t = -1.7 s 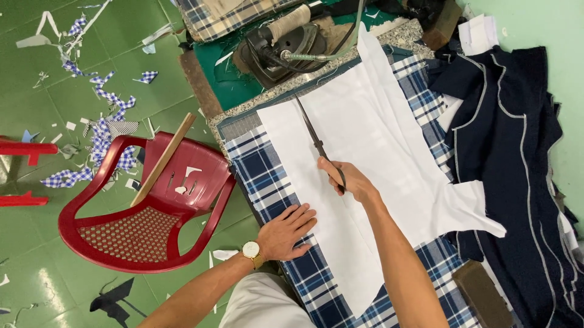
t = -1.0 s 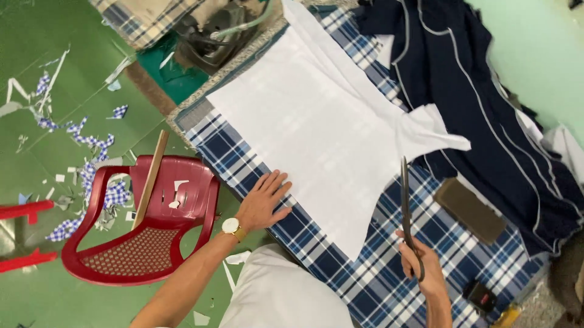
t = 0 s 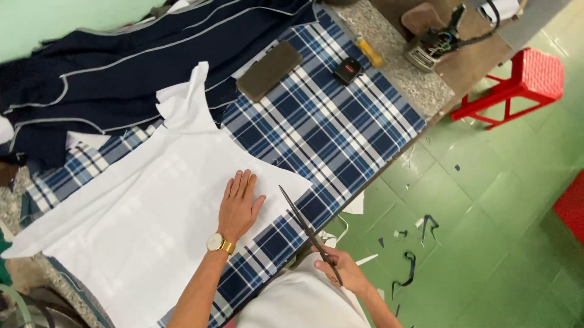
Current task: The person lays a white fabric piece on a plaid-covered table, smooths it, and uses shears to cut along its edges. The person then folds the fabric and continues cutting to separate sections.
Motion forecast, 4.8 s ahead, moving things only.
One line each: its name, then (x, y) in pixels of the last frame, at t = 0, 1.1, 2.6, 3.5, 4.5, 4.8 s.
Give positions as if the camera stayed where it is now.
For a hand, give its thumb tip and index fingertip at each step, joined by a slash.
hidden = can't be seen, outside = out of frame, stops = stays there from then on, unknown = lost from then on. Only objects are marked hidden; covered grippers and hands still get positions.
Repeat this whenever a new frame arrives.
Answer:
large dark tailor's shears: (309, 233) (322, 228) (329, 236) (339, 235) (342, 241) (341, 242)
left hand: (263, 197)/(254, 176) (277, 210)/(265, 190) (275, 214)/(263, 195) (249, 241)/(238, 227) stops
right hand: (316, 262)/(311, 249) (332, 248)/(323, 241) (341, 259)/(332, 252) (351, 259)/(341, 253) (355, 268)/(343, 259) (355, 267)/(343, 259)

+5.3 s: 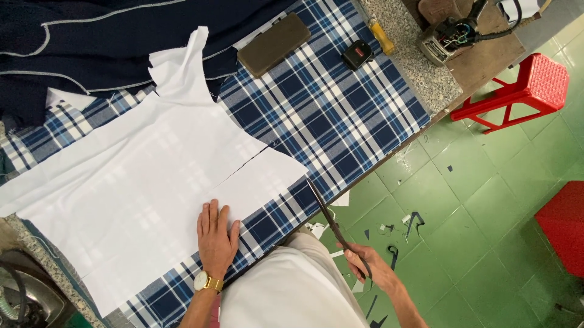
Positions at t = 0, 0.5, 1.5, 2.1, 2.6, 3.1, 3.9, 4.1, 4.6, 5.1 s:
large dark tailor's shears: (336, 228) (338, 231) (317, 213) (310, 204) (302, 193) (314, 195) (361, 214) (346, 184) (322, 122) (318, 127)
small white fabric scrap: hidden hidden hidden hidden (297, 168) (296, 170) (337, 190) stops
left hand: (237, 222)/(227, 207) (238, 221)/(227, 207) (237, 221)/(227, 207) (237, 221)/(227, 207) (237, 220)/(227, 206) (239, 220)/(228, 206) (328, 226)/(327, 215) (244, 231)/(242, 226) (109, 299)/(87, 311) (109, 298)/(95, 302)
right hand: (345, 253)/(335, 244) (349, 256)/(338, 249) (324, 235)/(322, 228) (310, 222)/(313, 224) (303, 212)/(309, 217) (312, 216)/(314, 216) (355, 237)/(353, 235) (343, 208)/(346, 206) (328, 153)/(337, 135) (308, 170)/(314, 167)

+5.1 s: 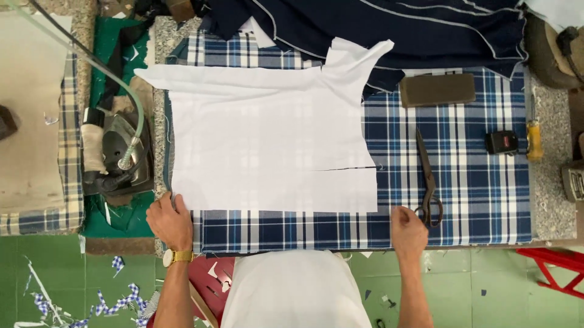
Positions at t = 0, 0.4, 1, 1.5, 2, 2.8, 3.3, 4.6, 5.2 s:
large white fabric piece: (269, 117) (269, 117) (269, 117) (269, 117) (269, 117) (269, 117) (269, 117) (285, 115) (288, 154)
white fabric strip: (274, 191) (273, 192) (296, 201) (295, 201) (281, 167) (270, 148) (278, 150) (284, 157) (283, 205)
left hand: (177, 198)/(168, 194) (168, 196)/(166, 196) (193, 202)/(176, 197) (204, 202)/(200, 201) (170, 150)/(169, 150) (174, 154)/(170, 152) (201, 171)/(202, 177) (199, 152)/(202, 162) (195, 212)/(196, 215)
right hand: (393, 210)/(398, 210) (369, 207)/(373, 210) (390, 216)/(391, 215) (389, 215)/(393, 210) (392, 157)/(392, 142) (362, 156)/(374, 147) (357, 160)/(372, 155) (376, 166)/(379, 165) (376, 210)/(383, 206)

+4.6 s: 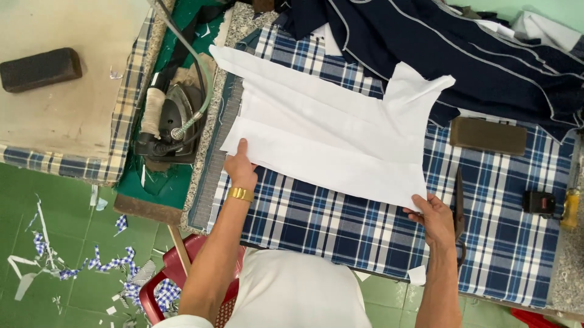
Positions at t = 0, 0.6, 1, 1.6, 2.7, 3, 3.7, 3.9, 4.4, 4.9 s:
large dark tailor's shears: (459, 214) (459, 214) (459, 214) (472, 220) (561, 250) (540, 249) (477, 226) (473, 224) (464, 224) (449, 228)
large white fabric piece: (333, 123) (324, 161) stops
white fabric strip: (324, 164) (311, 210) stops
left hand: (244, 139)/(242, 149) (227, 195)/(225, 198) (254, 176)/(243, 156) (271, 178)/(258, 154) (441, 270)/(434, 253) (445, 265)/(438, 251) (404, 249)/(396, 237) stops
right hand: (414, 195)/(415, 194) (401, 237)/(406, 235) (386, 193)/(401, 177) (448, 239)/(461, 230) (522, 266)/(489, 258) (516, 254)/(491, 246) (480, 233)/(465, 217) (479, 232)/(465, 216) (472, 232)/(461, 217) (453, 231)/(446, 217)

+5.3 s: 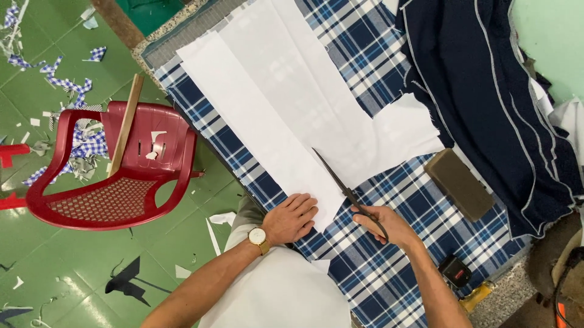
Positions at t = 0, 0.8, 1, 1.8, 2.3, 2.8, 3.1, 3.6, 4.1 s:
large dark tailor's shears: (349, 193) (322, 161) (320, 157) (291, 123) (276, 100) (259, 77) (254, 69) (325, 148) (385, 249)
left hand: (315, 222)/(316, 209) (282, 197)/(283, 179) (251, 158)/(248, 140) (233, 127)/(231, 112) (233, 127)/(230, 111) (231, 124)/(230, 110) (231, 125)/(231, 110) (232, 128)/(231, 112) (309, 190)/(315, 167)
right hand: (353, 218)/(357, 210) (326, 183)/(335, 181) (322, 177)/(332, 176) (289, 140)/(299, 147) (272, 117)/(287, 127) (256, 91)/(273, 106) (251, 87)/(266, 99) (322, 175)/(327, 169) (384, 272)/(375, 255)

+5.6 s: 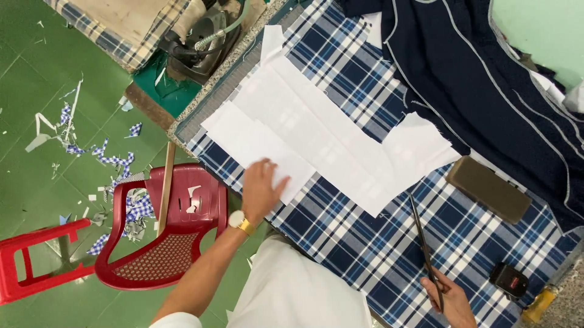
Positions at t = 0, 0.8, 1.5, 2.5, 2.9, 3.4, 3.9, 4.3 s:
large dark tailor's shears: (426, 252) (424, 257) (437, 256) (435, 207) (437, 208) (423, 195) (408, 182) (391, 168)
white fabric strip: (257, 149) (228, 125) stops
left hand: (288, 177)/(275, 164) (255, 139)/(246, 133) (369, 234)/(376, 208) (368, 231)/(375, 211) stops
right hand: (422, 275)/(434, 271) (419, 275)/(422, 270) (446, 284)/(435, 270) (449, 235)/(450, 220) (451, 234)/(452, 224) (433, 220)/(438, 208) (415, 204)/(421, 197) (395, 191)/(401, 185)

